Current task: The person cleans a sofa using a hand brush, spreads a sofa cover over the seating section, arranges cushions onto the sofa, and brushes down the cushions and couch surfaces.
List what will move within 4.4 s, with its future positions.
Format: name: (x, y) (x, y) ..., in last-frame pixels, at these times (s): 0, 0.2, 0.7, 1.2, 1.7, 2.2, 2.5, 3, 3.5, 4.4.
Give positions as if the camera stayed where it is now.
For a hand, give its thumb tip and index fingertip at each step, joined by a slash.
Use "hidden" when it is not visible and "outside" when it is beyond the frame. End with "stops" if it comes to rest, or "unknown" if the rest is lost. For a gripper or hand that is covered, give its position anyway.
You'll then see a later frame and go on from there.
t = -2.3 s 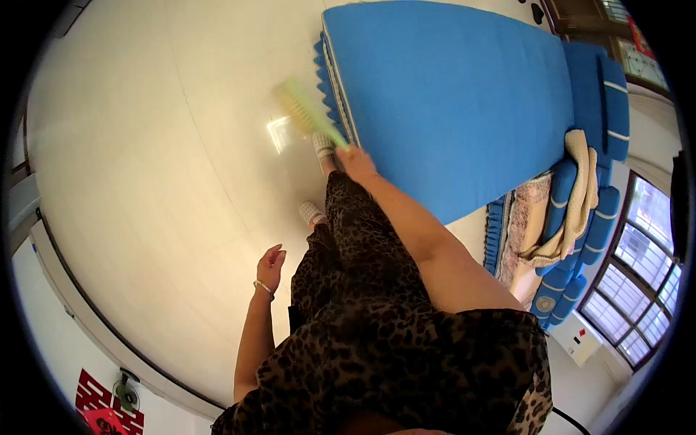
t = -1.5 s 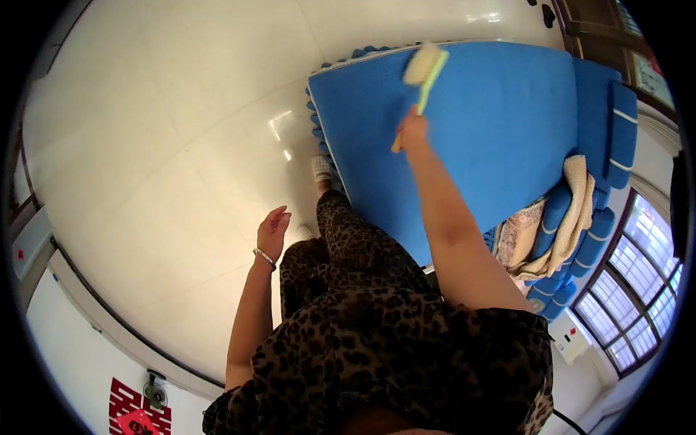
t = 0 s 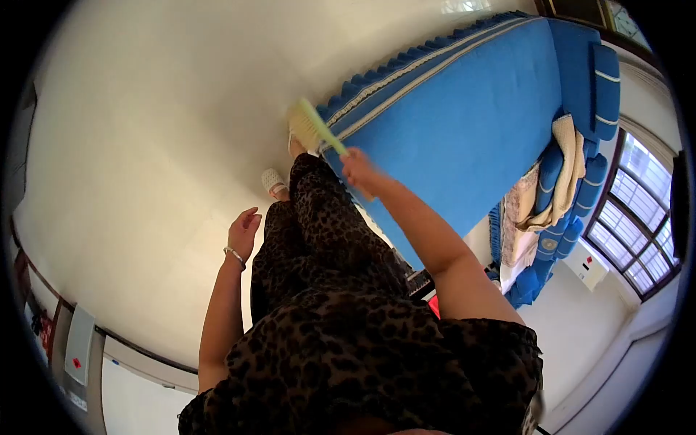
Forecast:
light green hand brush: (331, 138) (437, 49) (357, 76) (366, 116) (471, 27) (429, 36) (424, 64) (485, 44) (504, 34) (480, 35)
left hand: (256, 217)/(255, 209) (245, 189)/(243, 182) (275, 118)/(274, 117) (337, 70)/(335, 71) (263, 36)/(261, 39) (366, 17)/(360, 22) (402, 27)/(396, 31) (424, 30)/(415, 34) (433, 17)/(422, 21) outside
right hand: (342, 156)/(342, 155) (431, 71)/(436, 65) (371, 91)/(371, 83) (375, 124)/(376, 117) (460, 40)/(461, 43) (432, 46)/(433, 44) (423, 73)/(422, 73) (477, 56)/(484, 52) (496, 46)/(499, 43) (482, 45)/(485, 42)

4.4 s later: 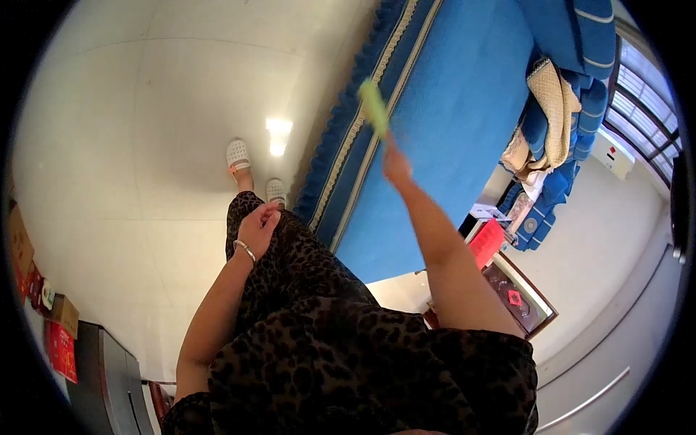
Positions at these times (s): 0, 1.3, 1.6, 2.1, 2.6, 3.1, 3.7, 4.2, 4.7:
light green hand brush: (382, 125) (409, 39) (397, 24) (397, 38) outside outside outside outside hidden
left hand: (277, 213)/(276, 206) (345, 99)/(339, 100) (347, 75)/(339, 77) (343, 20)/(337, 25) outside/(312, 5) outside/(317, 0) outside outside unknown
right hand: (387, 152)/(392, 133) (415, 53)/(420, 43) (412, 28)/(407, 21) (408, 38)/(406, 31) outside outside outside (476, 14)/(471, 21) unknown

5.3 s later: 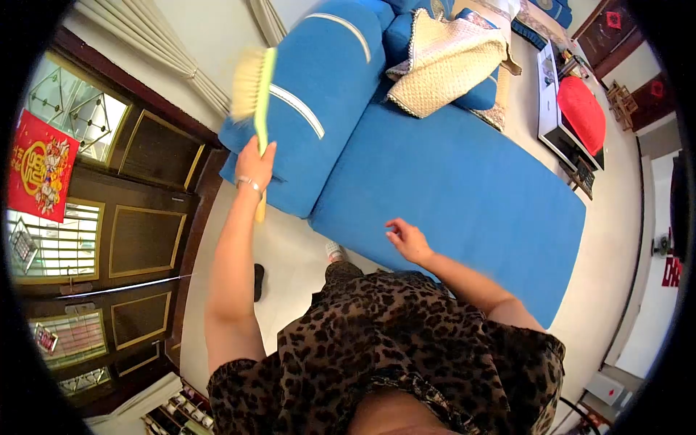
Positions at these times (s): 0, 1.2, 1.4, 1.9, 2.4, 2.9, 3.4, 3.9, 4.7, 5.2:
light green hand brush: (261, 122) (273, 80) stops
beige quilted sofa cover with floral border: (448, 63) (448, 63) (448, 63) (451, 59) (457, 82) (454, 148) (470, 161) (514, 183) (450, 226) (496, 279)
left hand: (272, 144)/(265, 141) (322, 87)/(322, 59) (322, 89)/(322, 60) (321, 89)/(320, 62) (323, 87)/(322, 58) (393, 173)/(385, 172) (381, 198)/(381, 203) (467, 237)/(467, 228) (310, 259)/(310, 244) (344, 121)/(340, 117)
right hand: (389, 235)/(390, 228) (435, 140)/(439, 140) (412, 94)/(421, 89) (416, 64)/(419, 67) (450, 173)/(451, 173) (415, 271)/(420, 275) (432, 304)/(439, 307) (456, 310)/(457, 308) (539, 222)/(538, 216) (600, 327)/(603, 325)

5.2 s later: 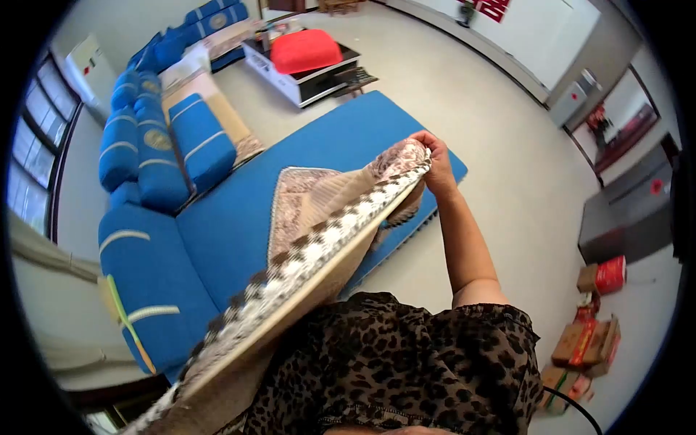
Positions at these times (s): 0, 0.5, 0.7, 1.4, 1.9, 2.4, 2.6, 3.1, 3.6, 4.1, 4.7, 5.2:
beige quilted sofa cover with floral border: (321, 245) (298, 273) (281, 279) (210, 151) (271, 215) (280, 224) (277, 234) (274, 237) (282, 239) (298, 221) (327, 197) (327, 197)
left hand: (155, 299)/(154, 297) (74, 319)/(73, 311) (50, 304)/(49, 293) unknown
right hand: (401, 154)/(402, 148) (405, 248)/(404, 241) (406, 223)/(403, 222) (471, 20)/(469, 10) (425, 146)/(422, 140) (379, 201)/(377, 202) (392, 200)/(392, 201) (410, 220)/(410, 216) (278, 270)/(280, 268) (417, 240)/(418, 243) (511, 230)/(510, 232) (540, 240)/(540, 245)

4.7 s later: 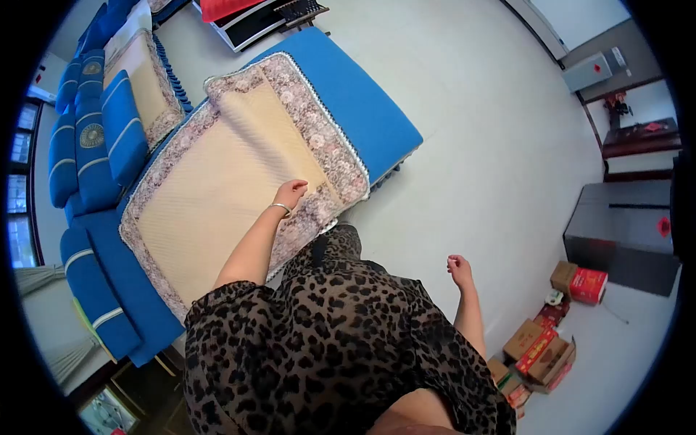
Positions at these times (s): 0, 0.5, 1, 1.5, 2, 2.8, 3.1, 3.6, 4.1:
beige quilted sofa cover with floral border: (234, 179) (234, 179) (234, 179) (234, 179) (234, 179) (269, 148) (280, 142) (310, 113) (306, 121)
left hand: (304, 190)/(304, 186) (359, 138)/(356, 138) (395, 112)/(393, 116) (380, 120)/(377, 125) (339, 96)/(336, 101) (327, 117)/(318, 121) (336, 104)/(335, 106) (374, 93)/(373, 98) (403, 143)/(412, 143)
right hand: (449, 260)/(449, 259) (497, 266)/(494, 272) (541, 124)/(542, 129) (442, 32)/(438, 32) (407, 18)/(408, 19) (277, 62)/(273, 57) (280, 56)/(278, 54) (303, 37)/(301, 35) (302, 37)/(302, 34)

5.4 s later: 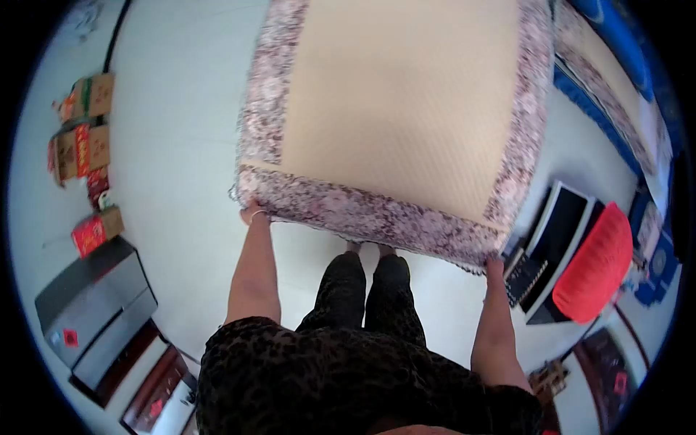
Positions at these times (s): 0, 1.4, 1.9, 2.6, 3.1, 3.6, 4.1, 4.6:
beige quilted sofa cover with floral border: (397, 92) (421, 88) (420, 65) (406, 44) stops
left hand: (253, 197)/(251, 208) (360, 161)/(345, 143) (360, 160)/(348, 142) (477, 96)/(463, 73) (476, 95)/(468, 71) (478, 93)/(469, 70) (474, 96)/(464, 71) (470, 100)/(460, 74)
right hand: (486, 254)/(491, 255) (541, 196)/(549, 203) (544, 148)/(547, 151) (505, 121)/(519, 107) (504, 132)/(505, 109) (534, 53)/(537, 38) stops

